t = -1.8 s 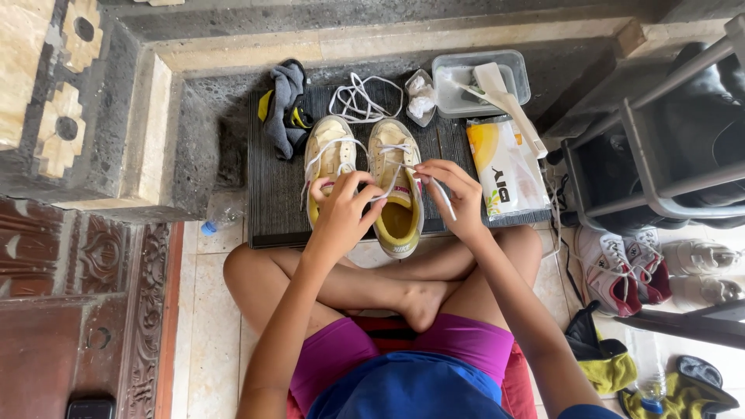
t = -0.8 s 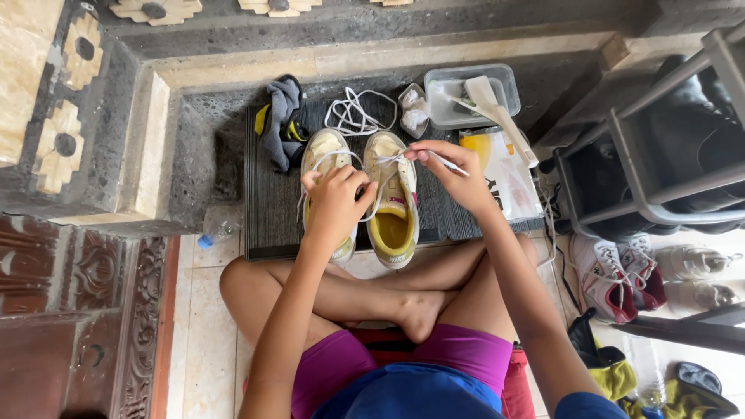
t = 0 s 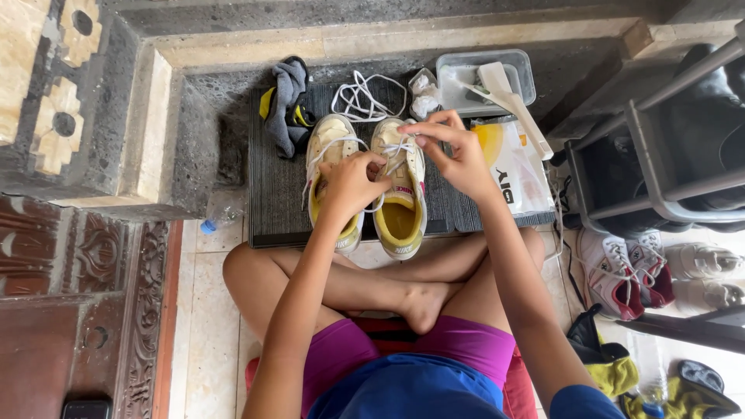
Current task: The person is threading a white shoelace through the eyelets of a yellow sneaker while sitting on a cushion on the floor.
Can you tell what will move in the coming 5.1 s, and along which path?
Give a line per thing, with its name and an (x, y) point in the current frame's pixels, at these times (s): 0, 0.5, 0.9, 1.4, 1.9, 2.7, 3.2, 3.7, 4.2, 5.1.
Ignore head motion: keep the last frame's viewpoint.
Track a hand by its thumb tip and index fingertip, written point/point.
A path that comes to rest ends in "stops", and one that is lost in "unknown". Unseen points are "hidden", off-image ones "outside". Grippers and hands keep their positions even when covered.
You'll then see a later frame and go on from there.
white shoelace: (396, 149) (400, 146) (410, 144) (410, 147) (410, 147) (407, 144) (395, 146) (395, 150) (401, 153) (429, 186)
left hand: (392, 180)/(385, 166) (391, 177)/(396, 173) (406, 169)/(402, 167) (406, 167)/(402, 165) (406, 167)/(402, 166) (375, 144)/(383, 135) (388, 172)/(397, 167) (391, 187)/(375, 185) (394, 186)/(386, 189) (419, 173)/(409, 172)
right hand: (417, 141)/(405, 128) (420, 136)/(423, 121) (422, 144)/(435, 125) (413, 154)/(427, 138) (415, 155)/(430, 141) (451, 124)/(440, 118) (425, 92)/(407, 90) (410, 109)/(400, 109) (404, 117)/(392, 112) (376, 135)/(366, 127)

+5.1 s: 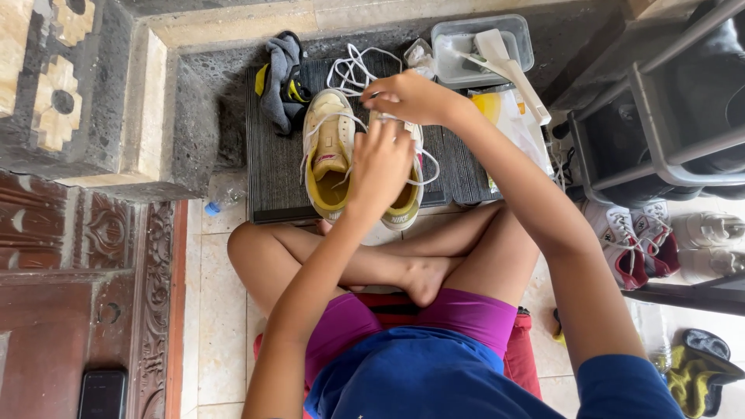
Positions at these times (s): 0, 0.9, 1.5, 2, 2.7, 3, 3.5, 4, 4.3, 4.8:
white shoelace: (424, 157) (398, 146) (415, 126) (406, 136) (400, 131) (399, 126) (401, 127) (402, 129) (406, 132) (410, 128)
left hand: (413, 144)/(404, 143) (370, 143)/(371, 136) (384, 121)/(381, 125) (381, 129)/(381, 131) (379, 125)/(377, 125) (383, 120)/(378, 121) (387, 127)/(384, 126) (391, 131)/(391, 133) (390, 129)/(391, 133) (393, 131)/(399, 134)
right hand: (369, 107)/(360, 100) (425, 120)/(431, 144) (469, 76)/(482, 102) (459, 153)/(451, 142) (408, 119)/(405, 117) (411, 122)/(411, 123) (411, 122)/(413, 122) (408, 107)/(410, 103) (412, 122)/(413, 119) (410, 99)/(411, 96)

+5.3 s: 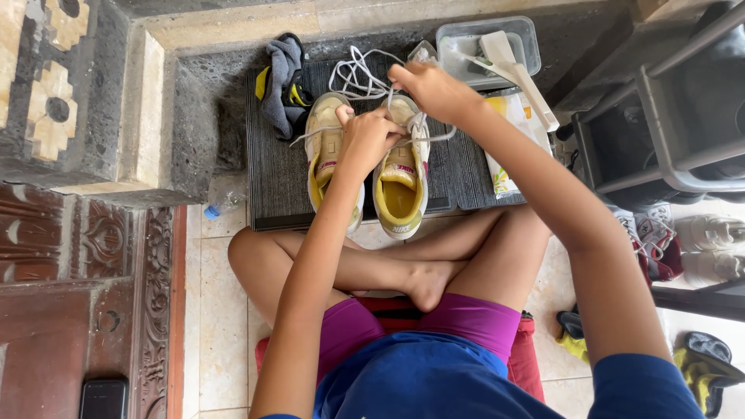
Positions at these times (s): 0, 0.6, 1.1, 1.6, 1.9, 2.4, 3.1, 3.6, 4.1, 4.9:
white shoelace: (410, 130) (402, 122) (406, 121) (407, 112) (411, 108) (416, 111) (426, 100) (420, 101) (407, 94) (415, 122)
left hand: (401, 136)/(404, 137) (411, 116)/(389, 95) (384, 118)/(385, 116) (419, 147)/(385, 124) (418, 146)/(384, 119) (416, 148)/(386, 125) (417, 149)/(387, 115) (407, 118)/(390, 124) (369, 98)/(374, 105) (368, 105)/(364, 119)
right hand: (424, 86)/(402, 83) (398, 91)/(394, 83) (432, 113)/(426, 120) (433, 93)/(436, 95) (439, 81)/(445, 98) (465, 84)/(451, 82) (468, 49)/(481, 68) (430, 67)/(440, 88) (437, 109)/(450, 85) (456, 54)/(462, 44)

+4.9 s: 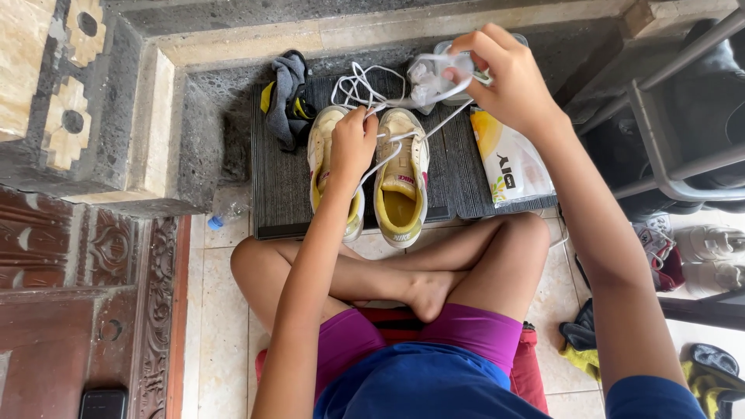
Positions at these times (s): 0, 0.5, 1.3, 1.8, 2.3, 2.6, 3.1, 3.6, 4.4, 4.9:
white shoelace: (413, 133) (392, 137) (378, 160) (378, 161) (383, 158) (384, 159) (387, 159) (390, 158) (390, 164) (399, 160)
left hand: (369, 117)/(365, 130) (352, 97)/(352, 109) (337, 90)/(360, 88) (371, 133)/(360, 108) (389, 152)/(373, 117) (393, 151)/(373, 119) (394, 154)/(375, 122) (397, 158)/(383, 135) (387, 160)/(382, 148) (395, 147)/(388, 142)
right hand: (451, 68)/(457, 59) (455, 139)/(446, 143) (386, 140)/(386, 135) (380, 133)/(386, 132) (389, 122)/(389, 121) (384, 128)/(380, 131) (399, 114)/(398, 119) (414, 81)/(414, 99) (365, 119)/(384, 134) (422, 73)/(421, 94)

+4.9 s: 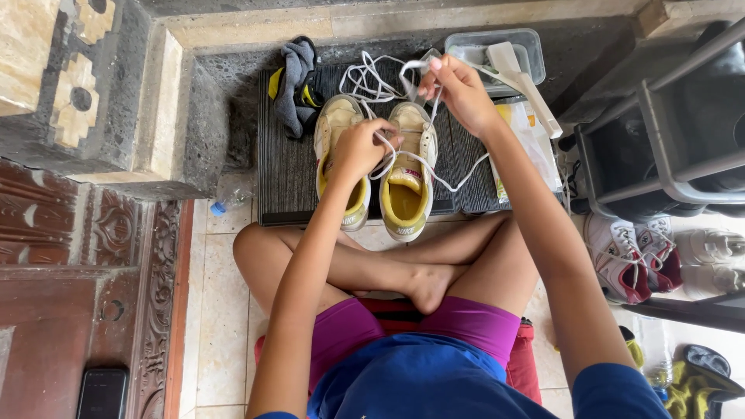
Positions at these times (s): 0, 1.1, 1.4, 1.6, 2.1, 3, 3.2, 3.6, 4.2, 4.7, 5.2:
white shoelace: (407, 151) (400, 141) (397, 126) (408, 135) (445, 114) (464, 106) (463, 113) (442, 125) (431, 140) (436, 130) (442, 119)
left hand: (403, 137)/(396, 133) (294, 78)/(318, 43) (278, 27)/(289, 14) (366, 89)/(373, 84) (435, 130)/(426, 134) (436, 131)/(433, 131) (435, 131)/(431, 132) (431, 130)/(432, 127) stops
right hand: (435, 63)/(433, 85) (483, 75)/(470, 85) (496, 67)/(486, 73) (506, 51)/(493, 61) (482, 54)/(466, 66) (564, 9)/(541, 32) (558, 39)/(537, 53) (469, 119)/(461, 106) (442, 123)/(443, 136) (469, 112)/(458, 130) (491, 100)/(481, 118)

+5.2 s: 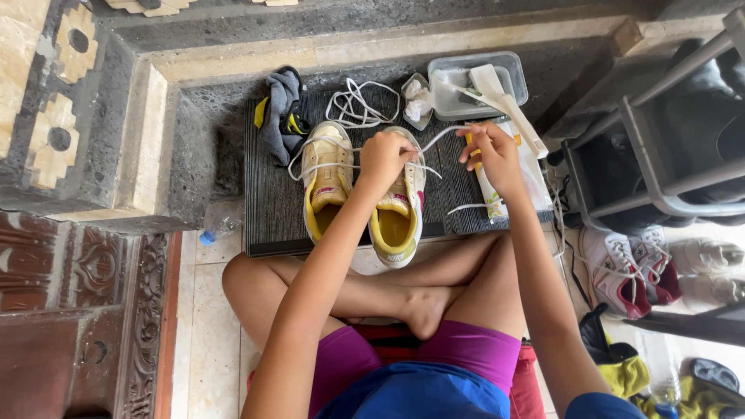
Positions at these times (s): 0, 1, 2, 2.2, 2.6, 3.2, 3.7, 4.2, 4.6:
white shoelace: (428, 144) (428, 151) (441, 121) (439, 148) (417, 139) (376, 118) (385, 122) (384, 127) (380, 144)
left hand: (419, 154)/(418, 151) (427, 52)/(435, 35) (431, 123)/(470, 101) (416, 126)/(466, 124) (403, 102)/(426, 100) (275, 42)/(288, 52) (271, 50)/(281, 57) (222, 68)/(238, 59) (215, 107)/(223, 85)
right hand: (475, 126)/(467, 143) (468, 87)/(452, 88) (406, 107)/(409, 130) (403, 112)/(405, 134) (423, 117)/(419, 134) (414, 148)/(412, 150) (422, 128)/(445, 122) (454, 140)/(458, 132) (456, 153)/(457, 153)

